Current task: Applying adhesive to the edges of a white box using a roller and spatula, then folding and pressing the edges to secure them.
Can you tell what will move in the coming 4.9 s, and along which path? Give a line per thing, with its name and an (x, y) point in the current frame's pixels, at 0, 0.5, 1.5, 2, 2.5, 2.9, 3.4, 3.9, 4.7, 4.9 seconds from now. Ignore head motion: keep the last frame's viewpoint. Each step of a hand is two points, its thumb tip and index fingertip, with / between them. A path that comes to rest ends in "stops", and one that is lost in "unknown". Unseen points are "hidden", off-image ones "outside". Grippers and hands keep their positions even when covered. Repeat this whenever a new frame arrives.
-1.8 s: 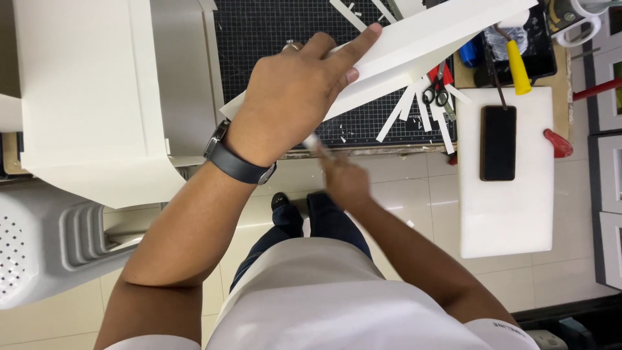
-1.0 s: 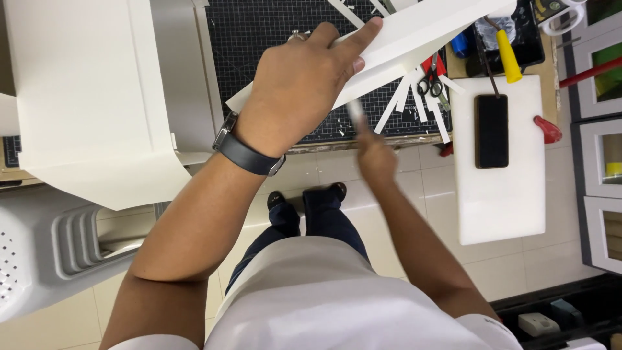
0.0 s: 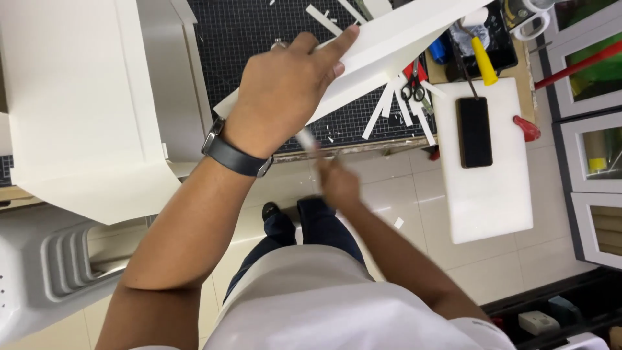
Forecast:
shallow white cardboard box with flaps: (360, 60) (357, 63) (356, 57) (353, 53) (352, 49) (306, 43) (301, 64) (299, 65) stops
flat white spatula: (308, 142) (382, 96) (368, 103) (352, 111) (393, 86) (364, 122) (356, 113) (410, 47) (381, 80) (304, 173)
left hand: (338, 68)/(350, 28) (337, 69)/(350, 30) (337, 65)/(352, 27) (338, 60)/(348, 17) (324, 56)/(348, 5) (248, 5)/outside (307, 87)/(307, 62) (306, 88)/(305, 64) (299, 91)/(299, 65) (299, 91)/(299, 64)
right hand: (321, 167)/(316, 146) (383, 119)/(387, 102) (375, 122)/(377, 107) (358, 126)/(366, 134) (396, 104)/(399, 90) (379, 145)/(372, 125) (377, 128)/(363, 115) (412, 67)/(417, 49) (388, 81)/(385, 80) (324, 182)/(312, 173)

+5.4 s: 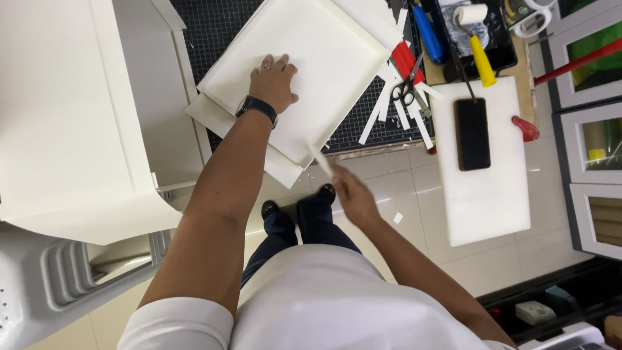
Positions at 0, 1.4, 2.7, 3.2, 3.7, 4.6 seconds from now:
shallow white cardboard box with flaps: (294, 73) (295, 92) (295, 95) (297, 93) (293, 93) (291, 94)
flat white spatula: (321, 160) (432, 68) (359, 17) (371, 109) (374, 143) (386, 158)
left hand: (295, 97)/(293, 70) (260, 129)/(279, 112) (360, 76)/(350, 77) (373, 119)/(364, 114) (365, 127)/(360, 121) (370, 125)/(362, 126)
right hand: (334, 178)/(330, 161) (432, 94)/(440, 78) (376, 31)/(370, 9) (389, 116)/(381, 109) (391, 150)/(385, 139) (394, 175)/(390, 162)

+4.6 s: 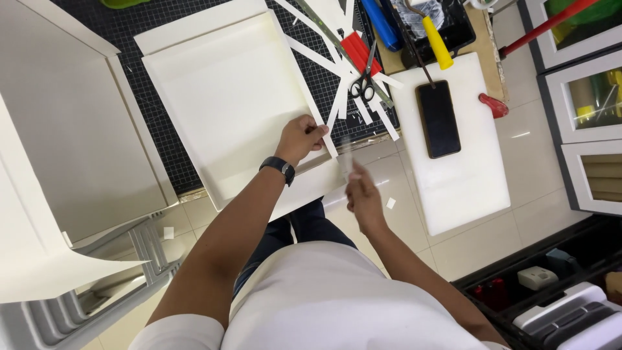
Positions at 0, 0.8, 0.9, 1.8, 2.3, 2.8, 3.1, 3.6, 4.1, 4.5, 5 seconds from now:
shallow white cardboard box with flaps: (238, 107) (239, 114) (240, 114) (238, 92) (221, 67) (262, 112) (267, 119) (268, 116) (269, 116) (268, 114) (272, 96)
flat white spatula: (347, 158) (283, 24) (286, 9) (360, 19) stops
black-handled scissors: (365, 78) (365, 78) (365, 78) (363, 62) (404, 84) (472, 119) (424, 167) (418, 170) (415, 167) (412, 164) (505, 169)
left hand: (326, 127)/(319, 129) (298, 65)/(290, 69) (298, 64)/(290, 67) (316, 79)/(311, 78) (261, 48)/(258, 51) (362, 99)/(357, 91) (406, 106)/(402, 98) (402, 108)/(389, 94) (404, 105)/(391, 95) (403, 105)/(390, 95) (403, 97)/(395, 87)
right hand: (355, 177)/(352, 163) (294, 27)/(290, 26) (291, 21)/(288, 19) (355, 80)/(370, 85) (378, 93)/(388, 88) (435, 125)/(437, 126) (395, 176)/(391, 184) (385, 180)/(382, 186) (388, 178)/(384, 187) (385, 176)/(385, 187) (404, 154)/(419, 92)

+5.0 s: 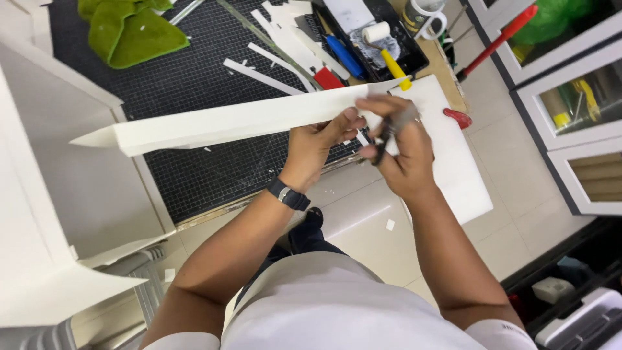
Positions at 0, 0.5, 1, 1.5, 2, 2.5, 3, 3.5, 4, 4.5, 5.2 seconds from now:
shallow white cardboard box with flaps: (248, 120) (240, 112) (266, 128) (261, 143) (255, 149) (253, 147) (250, 147) (250, 147) (255, 141) (258, 128) (261, 72)
black-handled scissors: (387, 131) (345, 95) (339, 117) (247, 210) (240, 209) (242, 209) (244, 207) (246, 206) (280, 151) (253, 118) (467, 29)
left hand: (356, 110)/(352, 105) (119, 141)/(110, 82) (195, 175)/(176, 147) (187, 194)/(181, 176) (189, 196)/(180, 176) (188, 194)/(179, 176) (186, 193)/(178, 173) (187, 193)/(178, 173) (190, 194)/(176, 173) (191, 156)/(172, 146) (233, 14)/outside
right hand: (358, 152)/(364, 103) (325, 116)/(326, 79) (309, 142)/(324, 125) (247, 235)/(249, 236) (241, 234)/(248, 239) (245, 234)/(252, 239) (244, 231)/(252, 237) (247, 229)/(257, 235) (259, 189)/(277, 184) (235, 151)/(255, 149) (438, 51)/(448, 71)

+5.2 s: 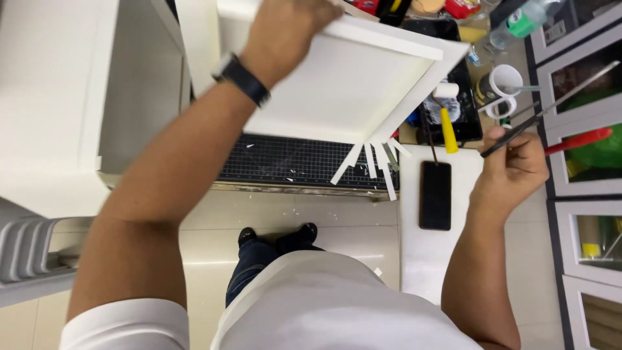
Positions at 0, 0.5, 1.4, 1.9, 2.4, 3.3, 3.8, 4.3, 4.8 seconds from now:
shallow white cardboard box with flaps: (326, 78) (264, 112) (278, 114) (280, 107) (278, 126) (276, 114) stops
black-handled scissors: (535, 119) (397, 137) (373, 114) stops
small roller with yellow handle: (446, 121) (446, 121) (446, 121) (443, 114) (453, 107) (454, 105) (455, 93) (462, 90) (451, 95)
left hand: (326, 18)/(340, 8) (339, 99)/(342, 105) (353, 106)/(350, 77) (354, 104)/(352, 79) (332, 59)/(330, 57) (349, 120)/(347, 96) (352, 126)/(352, 100) stops
right hand: (498, 127)/(500, 150) (396, 155)/(402, 152) (343, 149)/(346, 144) (442, 125)/(459, 114) (452, 116)/(460, 108) (459, 107)/(459, 100) (460, 100)/(461, 89) (469, 97)/(468, 82) (450, 113)/(458, 89)

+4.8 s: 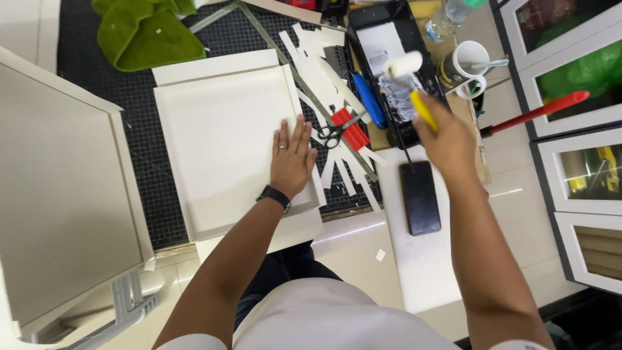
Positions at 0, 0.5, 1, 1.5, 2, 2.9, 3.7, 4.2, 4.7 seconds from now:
small roller with yellow handle: (416, 97) (313, 157) (303, 135) (300, 108) (290, 77) (312, 167) (310, 162) (316, 184) (337, 199)
left hand: (316, 149)/(311, 123) (273, 37)/(283, 32) (271, 19)/(290, 24) (264, 12)/(284, 24) (260, 9)/(279, 18) (259, 9)/(280, 16) (321, 84)/(329, 69) (333, 124)/(340, 113) (332, 132)/(338, 122)
right hand: (418, 124)/(422, 95) (324, 183)/(318, 158) (310, 157)/(310, 136) (307, 124)/(309, 111) (297, 98)/(299, 80) (320, 191)/(321, 168) (317, 184)/(317, 161) (322, 205)/(322, 186) (344, 226)/(344, 205)

